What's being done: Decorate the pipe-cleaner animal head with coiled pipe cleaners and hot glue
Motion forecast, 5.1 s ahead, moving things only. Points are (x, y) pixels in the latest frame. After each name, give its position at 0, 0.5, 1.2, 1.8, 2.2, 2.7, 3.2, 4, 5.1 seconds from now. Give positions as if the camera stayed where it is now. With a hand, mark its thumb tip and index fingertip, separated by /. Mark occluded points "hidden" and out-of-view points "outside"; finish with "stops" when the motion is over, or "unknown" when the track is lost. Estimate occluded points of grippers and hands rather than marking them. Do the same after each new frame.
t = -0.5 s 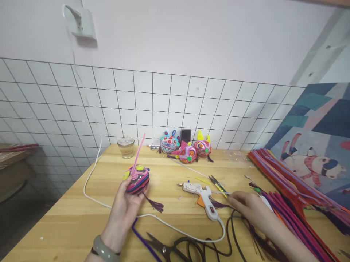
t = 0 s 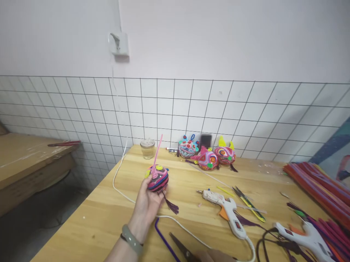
pipe-cleaner animal head with blue ears: (157, 179) (169, 185) (181, 195) (183, 197) (181, 193) (157, 177) (172, 187) (191, 200) (167, 183)
pink pipe cleaner: (157, 154) (186, 162) (211, 187) (210, 185) (212, 186) (189, 171) (214, 196) (251, 235) (189, 170)
black scissors: (193, 234) (212, 223) (200, 208) (203, 209) (203, 209) (202, 221) (195, 244) (210, 240) (194, 253)
left hand: (153, 176)/(156, 173) (168, 182)/(171, 176) (188, 196)/(183, 182) (188, 193)/(185, 186) (188, 195)/(184, 182) (171, 183)/(156, 172) (184, 198)/(170, 181) (206, 212)/(190, 193) (171, 181)/(168, 173)

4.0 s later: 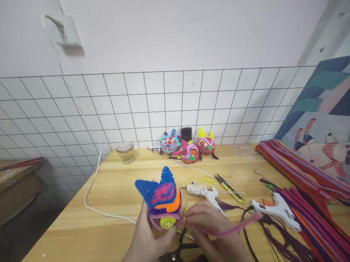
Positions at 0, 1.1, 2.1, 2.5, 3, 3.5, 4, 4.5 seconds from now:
pipe-cleaner animal head with blue ears: (166, 205) (142, 190) (144, 189) (147, 191) (160, 198) stops
pink pipe cleaner: (224, 233) (164, 171) (141, 158) (157, 165) (188, 185) (190, 185) (184, 180) hidden
black scissors: (183, 251) (179, 257) (191, 223) (191, 206) (184, 208) (184, 210) (185, 211) (191, 213)
left hand: (181, 217)/(165, 197) (145, 188)/(144, 178) (134, 184)/(144, 180) (141, 186)/(149, 181) (164, 201)/(162, 185) (166, 198)/(163, 185) (167, 201)/(165, 190) (164, 198)/(161, 187)
right hand: (190, 226)/(183, 226) (202, 256)/(187, 251) (209, 230)/(193, 219) (197, 220)/(191, 203) (189, 216)/(189, 202) (190, 216)/(189, 209) (193, 220)/(188, 214) (188, 211)/(190, 218)

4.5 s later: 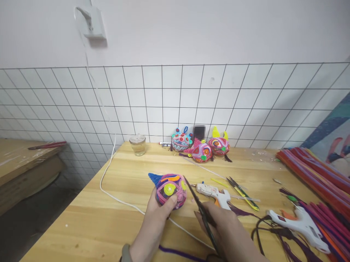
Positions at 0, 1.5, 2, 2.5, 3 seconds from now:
pipe-cleaner animal head with blue ears: (171, 191) (183, 200) (187, 205) (179, 197) (162, 182)
black scissors: (202, 211) (197, 223) stops
left hand: (177, 192)/(172, 181) (192, 205)/(185, 189) (198, 217)/(191, 193) (183, 202)/(180, 186) (163, 187)/(163, 172)
right hand: (199, 209)/(201, 216) (204, 219)/(193, 201) (200, 210)/(204, 213) (220, 187)/(216, 190) (220, 204)/(232, 215)

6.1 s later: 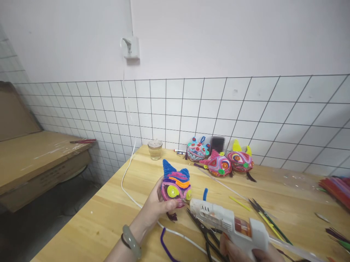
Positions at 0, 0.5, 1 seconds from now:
left hand: (180, 203)/(178, 177) (175, 199)/(176, 178) (173, 194)/(174, 175)

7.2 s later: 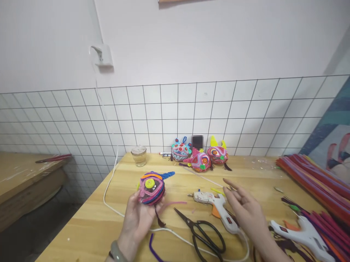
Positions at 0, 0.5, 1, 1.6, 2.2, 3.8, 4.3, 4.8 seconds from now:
pipe-cleaner animal head with blue ears: (151, 188) (132, 181) (148, 184) (154, 188) (151, 186) (157, 188) (147, 184) (142, 183)
left hand: (143, 189)/(149, 184) (123, 181)/(131, 172) (140, 185)/(144, 176) (149, 190)/(151, 179) (143, 185)/(148, 177) (159, 193)/(156, 181) (147, 184)/(147, 176) (142, 183)/(142, 175)
right hand: (225, 188)/(222, 181) (231, 185)/(234, 196) (233, 189)/(233, 193) (236, 187)/(236, 191) (239, 186)/(239, 189) unknown

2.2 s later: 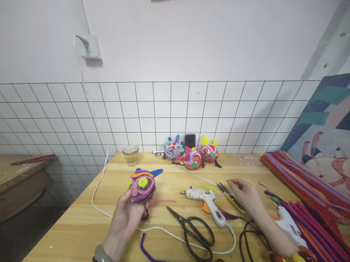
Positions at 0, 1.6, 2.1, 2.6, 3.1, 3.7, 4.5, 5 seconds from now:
pipe-cleaner animal head with blue ears: (142, 186) (148, 188) (138, 184) (133, 184) (133, 184) (155, 196) (166, 206) (167, 206)
purple pipe cleaner: (145, 251) (145, 251) (145, 251) (145, 251) outside (163, 219) (164, 201) (166, 200)
left hand: (133, 185)/(139, 177) (150, 192)/(148, 181) (138, 184)/(138, 176) (133, 183)/(133, 175) (139, 187)/(133, 176) (165, 206)/(153, 184) (178, 224)/(169, 194) (179, 223)/(169, 193)

